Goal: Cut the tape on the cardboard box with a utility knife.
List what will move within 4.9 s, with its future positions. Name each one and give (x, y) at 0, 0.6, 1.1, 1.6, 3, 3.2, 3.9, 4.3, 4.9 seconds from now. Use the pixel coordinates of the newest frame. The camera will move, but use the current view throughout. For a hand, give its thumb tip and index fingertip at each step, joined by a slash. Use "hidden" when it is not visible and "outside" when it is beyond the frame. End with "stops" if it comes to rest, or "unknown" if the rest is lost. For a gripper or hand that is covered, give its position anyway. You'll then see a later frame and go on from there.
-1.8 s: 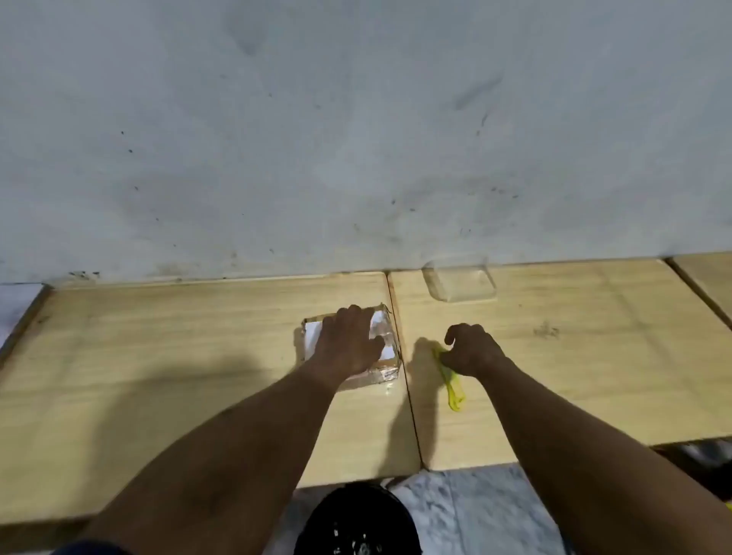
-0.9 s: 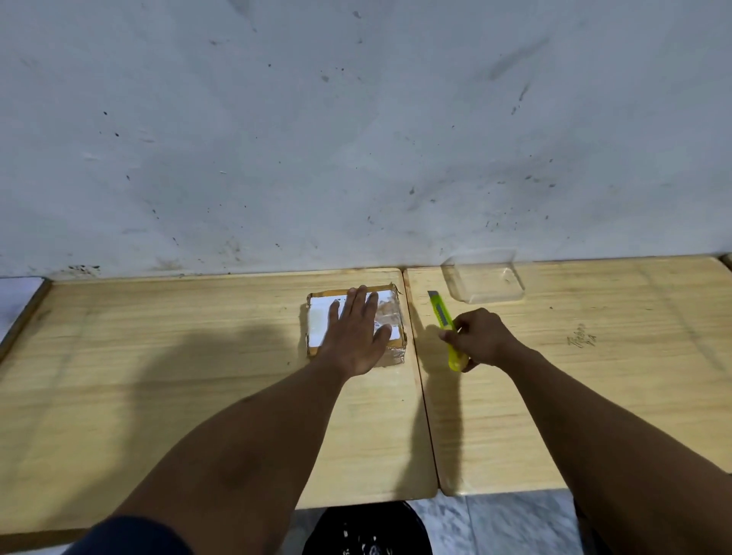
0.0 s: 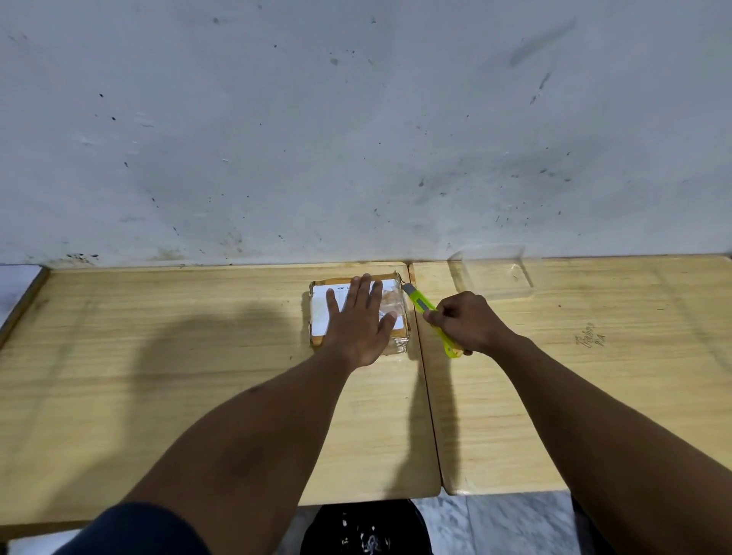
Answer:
cardboard box with white label: (358, 315) (358, 314) (358, 312) (360, 315) (368, 304) (379, 305) (378, 314) (380, 308) (380, 306)
yellow-green utility knife: (433, 319) (433, 312) (418, 304) (420, 308) (461, 352) (463, 337) (451, 338) (447, 324) (431, 335)
left hand: (390, 310)/(377, 279) (382, 307)/(372, 279) (381, 304)/(372, 280) (383, 308)/(374, 281) (383, 304)/(371, 285) (396, 306)/(384, 278) (394, 310)/(396, 286) (397, 302)/(393, 278) (398, 301)/(393, 277)
right hand: (425, 311)/(442, 332) (433, 307)/(423, 306) (423, 315)/(416, 299) (425, 322)/(420, 309) (463, 353)/(448, 338) (465, 340)/(457, 306) (452, 338)/(442, 306) (446, 321)/(436, 295) (434, 336)/(420, 313)

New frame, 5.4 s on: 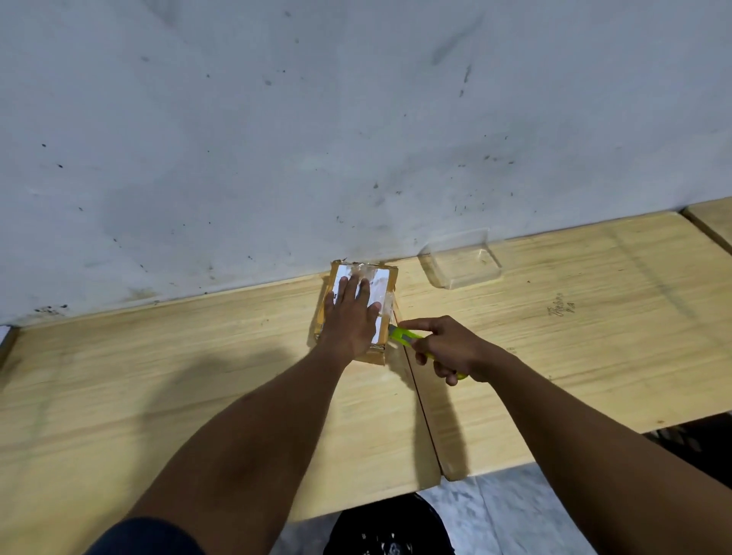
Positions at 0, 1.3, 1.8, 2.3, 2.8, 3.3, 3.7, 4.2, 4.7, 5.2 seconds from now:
cardboard box with white label: (356, 309) (350, 324) (354, 329) (363, 324) (362, 323) (363, 325) (362, 325) (362, 325) (363, 327) (360, 334)
yellow-green utility knife: (414, 342) (434, 325) (435, 319) (435, 323) (430, 310) (415, 308) (426, 324) (432, 339) (454, 333) (452, 334)
left hand: (373, 304)/(366, 280) (363, 318)/(367, 292) (374, 320)/(372, 291) (383, 312)/(367, 286) (383, 312)/(367, 286) (382, 312)/(366, 286) (382, 312)/(366, 286) (384, 312)/(366, 286) (383, 315)/(367, 287) (381, 325)/(365, 295)
right hand: (418, 341)/(400, 321) (437, 328)/(426, 306) (438, 321)/(428, 298) (435, 321)/(424, 296) (428, 314)/(417, 290) (430, 314)/(416, 289) (438, 327)/(418, 306) (443, 341)/(423, 316) (456, 325)/(441, 305) (447, 318)/(445, 315)

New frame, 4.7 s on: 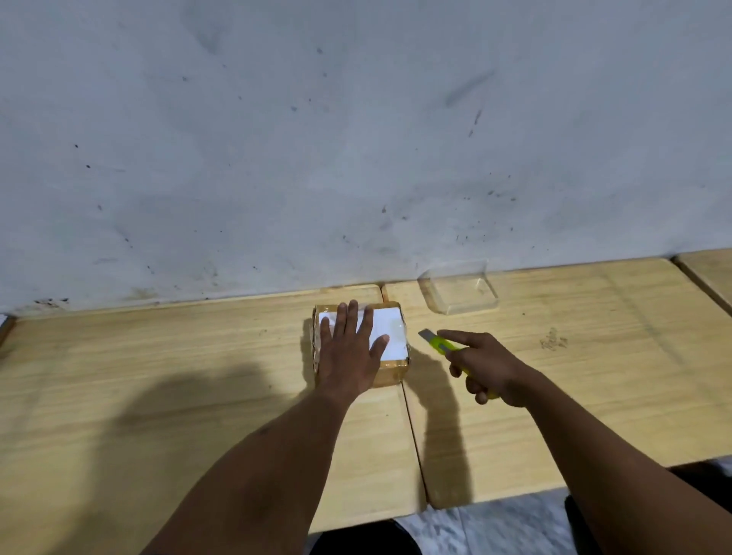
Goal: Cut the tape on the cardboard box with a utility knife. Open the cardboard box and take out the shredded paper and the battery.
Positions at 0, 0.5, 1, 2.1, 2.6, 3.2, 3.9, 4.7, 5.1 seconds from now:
cardboard box with white label: (360, 344) (357, 352) (358, 351) (349, 321) (335, 329) (338, 332) (338, 320) (325, 306) (322, 306)
yellow-green utility knife: (452, 356) (450, 359) (461, 361) (444, 384) stops
white shredded paper: hidden hidden hidden hidden hidden (300, 317) (300, 317) (300, 317) (289, 303)
left hand: (381, 334)/(367, 306) (378, 344)/(365, 313) (377, 343)/(365, 313) (298, 339)/(283, 319) (291, 321)/(291, 308) (281, 312)/(293, 306) (298, 288)/(277, 268) (286, 271)/(274, 253) (283, 270)/(273, 254)
right hand: (452, 350)/(438, 330) (443, 343)/(441, 340) (456, 349)/(459, 358) (355, 357)/(362, 317) (346, 357)/(355, 303) (364, 330)/(362, 306) (361, 279)/(362, 258) (346, 284)/(349, 264) (320, 326)/(324, 312)

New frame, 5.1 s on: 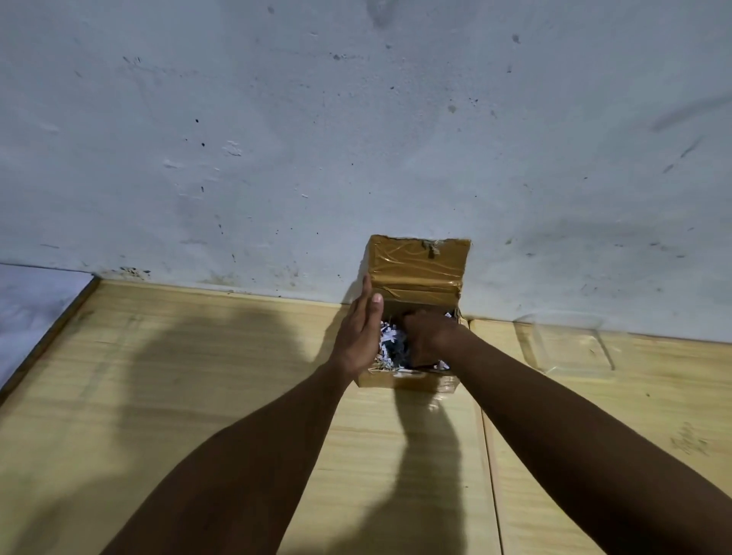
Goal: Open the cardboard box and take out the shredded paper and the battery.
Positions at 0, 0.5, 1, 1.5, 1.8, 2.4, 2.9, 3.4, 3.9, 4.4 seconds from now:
cardboard box with white label: (411, 338) (410, 338) (413, 343) (409, 357) stops
white shredded paper: (398, 347) (392, 345) (392, 352) (382, 525) (377, 531) outside outside (418, 533) outside outside
left hand: (380, 292)/(368, 269) (378, 294)/(368, 268) (356, 295)/(356, 278) (345, 417)/(341, 388) (345, 467)/(335, 419) (344, 472)/(335, 420) (399, 485)/(393, 432) (334, 424)/(347, 399) (349, 465)/(358, 433) (387, 476)/(357, 405)
right hand: (402, 360)/(407, 342) (402, 364)/(393, 326) (393, 361)/(385, 314) (391, 506)/(380, 427) (389, 528)/(378, 437) (396, 540)/(391, 417) (434, 476)/(427, 439) (468, 446)/(455, 421) (453, 492)/(445, 497) (430, 483)/(440, 482)

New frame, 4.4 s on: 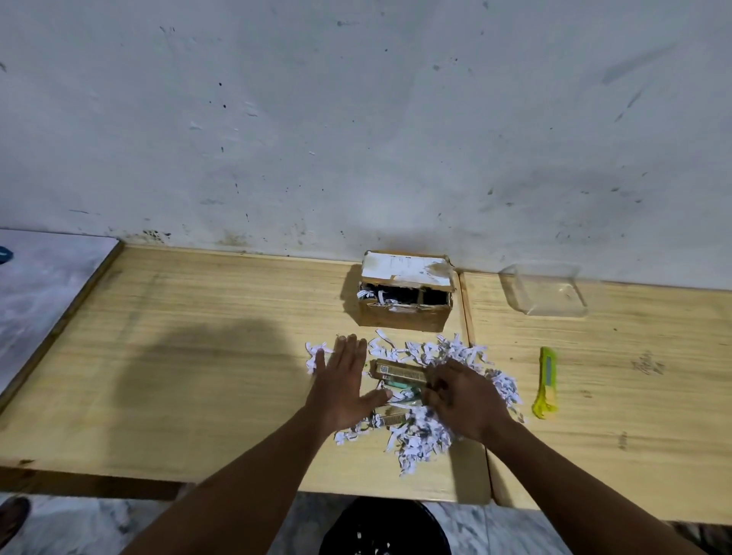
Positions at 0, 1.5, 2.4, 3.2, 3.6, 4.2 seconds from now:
white shredded paper: (421, 406) (403, 413) stops
teal batteries in cardboard sleeves: (398, 383) (400, 390) (402, 375) (390, 368) (403, 339) (423, 343)
left hand: (389, 390)/(361, 339) (361, 379)/(348, 347) (362, 376)/(350, 343) (361, 375)/(350, 344) (364, 372)/(354, 342) (372, 377)/(358, 351)
right hand: (425, 393)/(433, 393) (422, 421)/(409, 407) (434, 396)/(423, 367) (399, 384)/(401, 367) (405, 364)/(406, 331) (435, 359)/(426, 327)

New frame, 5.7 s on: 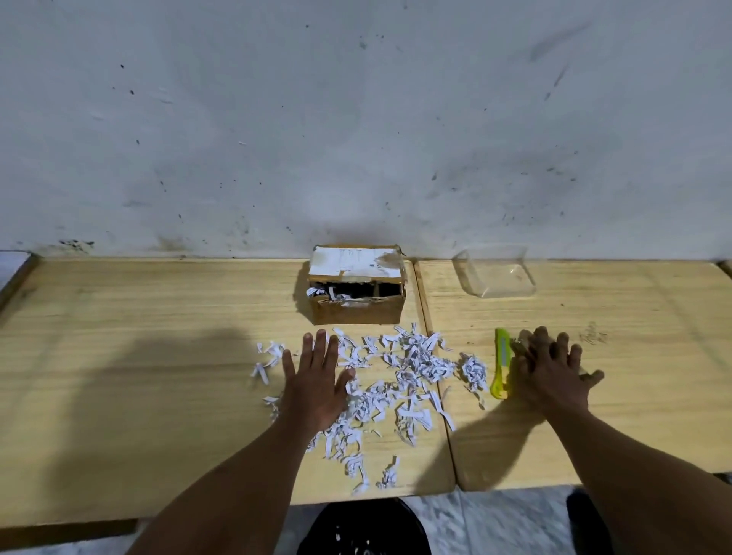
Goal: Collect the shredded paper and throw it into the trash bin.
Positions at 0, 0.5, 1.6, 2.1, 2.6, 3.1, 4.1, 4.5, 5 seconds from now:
white shredded paper: (387, 391) (371, 393) (360, 400) (357, 387) (356, 384) (357, 373) (392, 522) outside (382, 554)
teal batteries in cardboard sleeves: (535, 357) (558, 358) stops
left hand: (346, 371)/(331, 346) (305, 351)/(303, 328) (338, 459)/(338, 364) (350, 427)/(338, 357) (349, 429)/(332, 344) (343, 390)/(340, 354) (373, 549)/(375, 515) outside outside/(364, 554)
right hand: (524, 359)/(543, 331) (434, 355)/(436, 329) (387, 453)/(391, 360) (374, 426)/(383, 349) (370, 430)/(379, 339) (366, 390)/(364, 356) (402, 549)/(390, 521) outside outside/(403, 541)

